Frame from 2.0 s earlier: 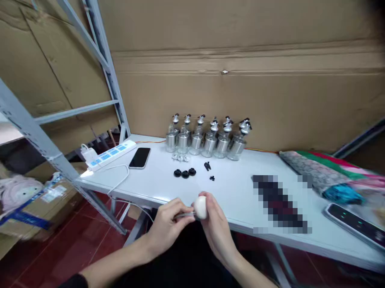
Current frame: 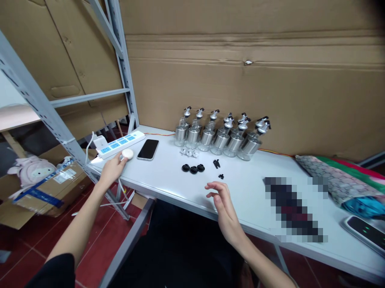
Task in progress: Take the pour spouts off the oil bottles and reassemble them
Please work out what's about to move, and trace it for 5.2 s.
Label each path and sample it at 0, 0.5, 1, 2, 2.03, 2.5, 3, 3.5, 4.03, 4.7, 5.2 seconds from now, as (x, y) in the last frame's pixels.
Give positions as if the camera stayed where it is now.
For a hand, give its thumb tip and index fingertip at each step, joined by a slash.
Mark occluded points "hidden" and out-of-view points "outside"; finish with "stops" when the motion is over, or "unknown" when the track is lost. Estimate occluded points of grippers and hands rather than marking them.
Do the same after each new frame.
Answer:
glass oil bottle with steel sleeve: (221, 142) (221, 142) (221, 142) (221, 141) (220, 141) (223, 139) (221, 153) (219, 165) (212, 165) (211, 159) (221, 139)
silver pour spout with black collar: (229, 123) (229, 123) (229, 123) (230, 121) (231, 120) (253, 118) (242, 122) (246, 128) (244, 138) (233, 137) (239, 129)
left hand: (127, 158)/(125, 155) (138, 143)/(134, 136) (193, 145)/(196, 139) (197, 146)/(194, 134) (198, 146)/(196, 134) (226, 152)/(214, 131) (227, 167)/(220, 153) (225, 174)/(225, 165) (211, 167)/(226, 170) (221, 162)/(221, 157) (192, 136)/(183, 126)
right hand: (215, 194)/(206, 187) (220, 180)/(214, 175) (212, 146)/(213, 147) (225, 120)/(227, 120) (225, 119)/(227, 119) (239, 114)/(243, 115) (222, 118)/(226, 129) (231, 117)/(233, 131) (256, 117)/(243, 138) (224, 137)/(225, 134) (231, 127)/(234, 122)

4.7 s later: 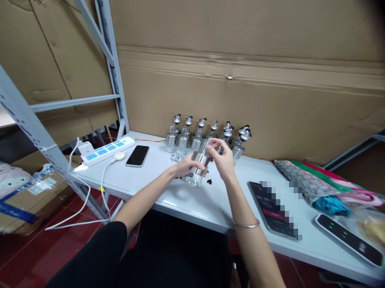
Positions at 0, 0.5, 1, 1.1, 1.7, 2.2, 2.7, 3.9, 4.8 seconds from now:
glass oil bottle with steel sleeve: (199, 166) (209, 146) stops
silver pour spout with black collar: (215, 146) (222, 138) (216, 137) (215, 138) (219, 152) (202, 159) (194, 161) stops
small black spout lever: hidden hidden hidden hidden hidden hidden (201, 160) (213, 162) (212, 168)
left hand: (207, 169)/(208, 164) (182, 143)/(172, 133) (174, 148)/(165, 139) (174, 149)/(165, 139) (177, 150)/(168, 141) (202, 169)/(200, 159) (196, 167)/(196, 159) (204, 167)/(190, 169) (201, 165)/(191, 166)
right hand: (209, 145)/(211, 142) (216, 136)/(219, 130) (211, 136)/(213, 131) (212, 138)/(213, 132) (217, 151)/(217, 149) (194, 155)/(200, 159) (194, 158)/(201, 163) (212, 158)/(213, 160) (210, 166)/(211, 164)

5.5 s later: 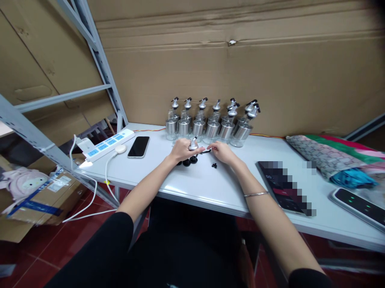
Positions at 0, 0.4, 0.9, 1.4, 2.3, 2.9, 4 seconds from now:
silver pour spout with black collar: (193, 145) (190, 142) (190, 142) (190, 142) (191, 142) (199, 149) (206, 145)
left hand: (204, 149)/(193, 151) (201, 144)/(191, 148) (201, 144)/(191, 148) (201, 144)/(192, 147) (200, 145)/(191, 148) (208, 153)/(191, 157) (203, 146)/(203, 143)
right hand: (207, 150)/(207, 148) (203, 152)/(203, 150) (200, 153)/(200, 152) (197, 155)/(195, 154) (202, 151)/(202, 151) (200, 141)/(201, 146) (209, 136)/(209, 146)

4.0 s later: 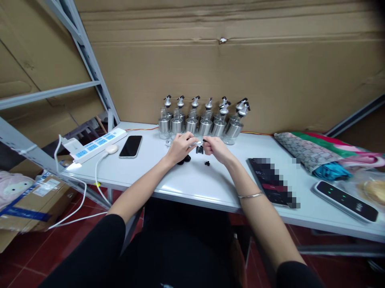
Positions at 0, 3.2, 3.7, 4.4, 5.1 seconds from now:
silver pour spout with black collar: (199, 143) hidden hidden (198, 140) (194, 132)

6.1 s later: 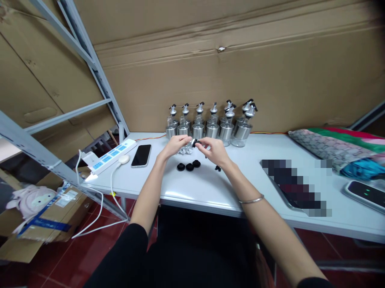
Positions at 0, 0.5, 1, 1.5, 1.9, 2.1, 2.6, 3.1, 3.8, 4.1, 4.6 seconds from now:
silver pour spout with black collar: (194, 142) (192, 143) (206, 140) (201, 150) (190, 146) (189, 149) (188, 148) (200, 171) (192, 171) stops
left hand: (191, 137)/(184, 145) (188, 135)/(180, 145) (175, 134)/(173, 142) (174, 142)/(173, 142) (186, 143)/(187, 143) (187, 148)/(187, 144) (190, 156)/(190, 148) (191, 148)/(192, 148) (189, 146)/(188, 146) stops
right hand: (195, 144)/(196, 147) (195, 146)/(193, 145) (207, 144)/(204, 141) (198, 148)/(199, 148) (187, 146)/(187, 145) (187, 147)/(186, 146) (189, 146)/(188, 144) (196, 168)/(196, 162) (199, 148)/(200, 147) (195, 146)/(195, 144) (183, 146)/(183, 143)

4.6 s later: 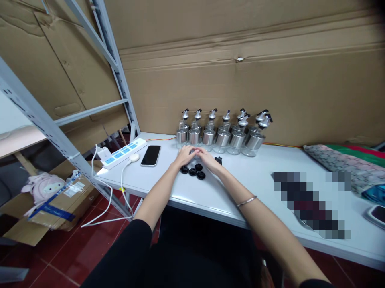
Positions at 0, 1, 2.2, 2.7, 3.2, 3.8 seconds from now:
glass oil bottle with steel sleeve: (237, 141) (236, 140) (223, 182) (219, 187) (218, 186) (225, 185)
silver pour spout with black collar: (243, 121) (243, 119) (230, 160) (227, 158) (226, 156) (259, 177)
left hand: (198, 151)/(197, 151) (186, 137)/(185, 136) (235, 199)/(223, 174) (229, 204)/(223, 184) (229, 203)/(222, 183) (235, 204)/(225, 176)
right hand: (193, 150)/(193, 147) (239, 123)/(245, 118) (231, 158)/(222, 159) (224, 151)/(219, 161) (222, 147)/(222, 156) (236, 175)/(253, 174)

